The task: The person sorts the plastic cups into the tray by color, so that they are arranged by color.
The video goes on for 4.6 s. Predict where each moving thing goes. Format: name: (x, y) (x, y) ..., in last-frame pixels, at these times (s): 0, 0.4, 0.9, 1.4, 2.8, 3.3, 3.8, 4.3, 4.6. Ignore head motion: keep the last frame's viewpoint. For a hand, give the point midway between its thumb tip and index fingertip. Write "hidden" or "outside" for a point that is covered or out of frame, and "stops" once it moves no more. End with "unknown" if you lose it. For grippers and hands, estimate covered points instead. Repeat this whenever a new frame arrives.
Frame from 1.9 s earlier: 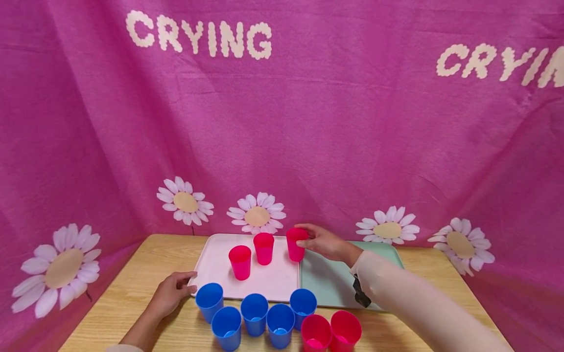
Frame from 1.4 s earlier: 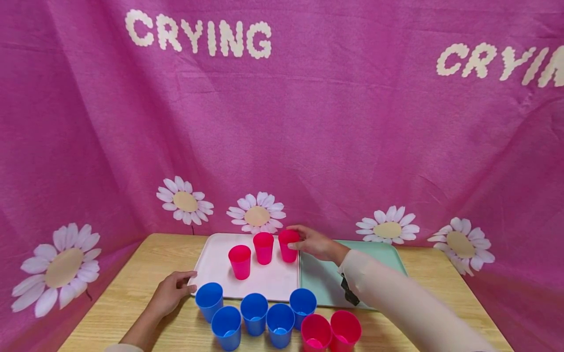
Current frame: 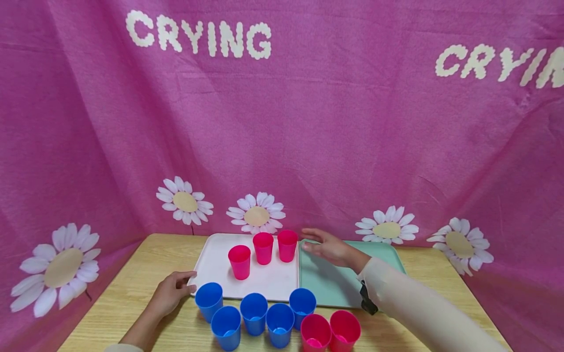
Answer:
right hand: (306, 236) (314, 242) (320, 248) (332, 260) (346, 302) (344, 313) stops

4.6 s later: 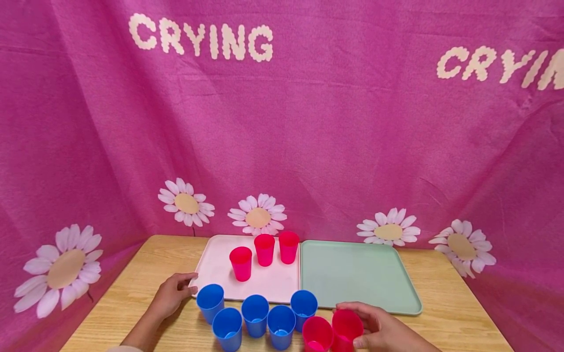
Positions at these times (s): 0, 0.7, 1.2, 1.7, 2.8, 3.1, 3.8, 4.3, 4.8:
red plastic cup: (346, 330) (346, 313) (339, 298) (327, 284) (292, 270) (283, 272) (269, 280) stops
right hand: (345, 314) (345, 294) (339, 281) (328, 268) (294, 255) (285, 259) (270, 268) (271, 267) (283, 263)

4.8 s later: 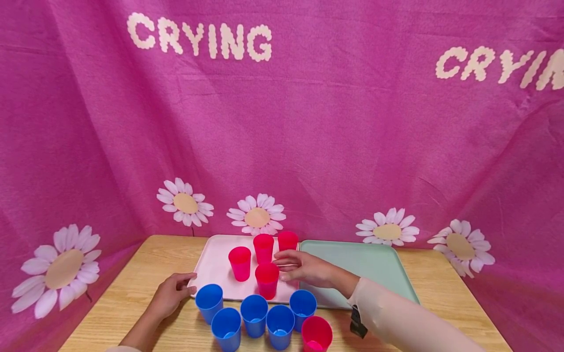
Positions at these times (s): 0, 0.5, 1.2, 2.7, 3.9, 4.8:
red plastic cup: (316, 334) (316, 334) (316, 334) (316, 335) (321, 334) (332, 324)
right hand: (282, 262) (296, 262) (317, 268) (321, 314) (321, 320) (334, 307)

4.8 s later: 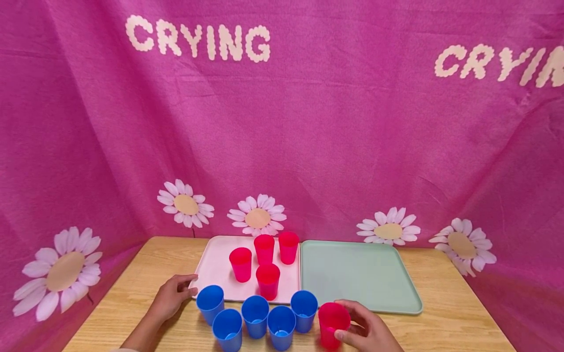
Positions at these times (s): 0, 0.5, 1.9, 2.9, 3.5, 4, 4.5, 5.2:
red plastic cup: (333, 325) (337, 309) (317, 273) (295, 266) (289, 269) stops
right hand: (335, 308) (338, 292) (320, 261) (299, 253) (293, 257) (294, 257) (305, 258) (324, 265)

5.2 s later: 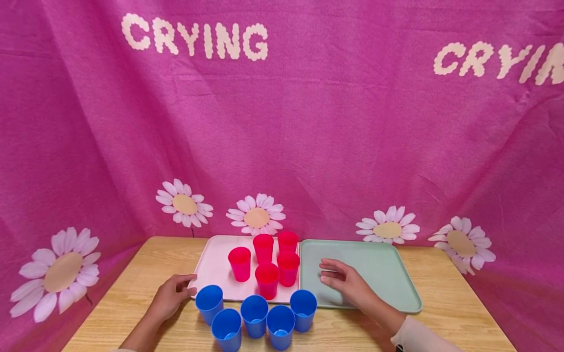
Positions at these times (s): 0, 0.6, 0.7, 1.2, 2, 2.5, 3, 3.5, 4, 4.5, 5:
blue plastic cup: (210, 303) (210, 303) (210, 303) (210, 303) (210, 303) (210, 303) (210, 303) (210, 303) (209, 303) (210, 298) (212, 280)
left hand: (204, 277) (203, 278) (203, 278) (203, 277) (204, 277) (203, 272) (213, 273) (217, 282) (219, 288) (219, 283) (222, 265)
right hand: (323, 264) (356, 276) (363, 277) (396, 283) (406, 293) stops

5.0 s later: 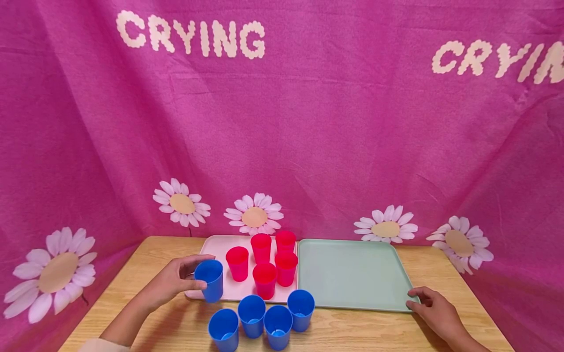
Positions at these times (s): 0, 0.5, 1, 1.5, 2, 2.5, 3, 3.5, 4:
blue plastic cup: (210, 280) (226, 258) (253, 239) (280, 230) (305, 225) (322, 226) (329, 232) (336, 239) (341, 246)
left hand: (219, 265) (233, 245) (258, 227) (284, 216) (309, 213) (325, 215) (332, 221) (338, 225) (344, 233)

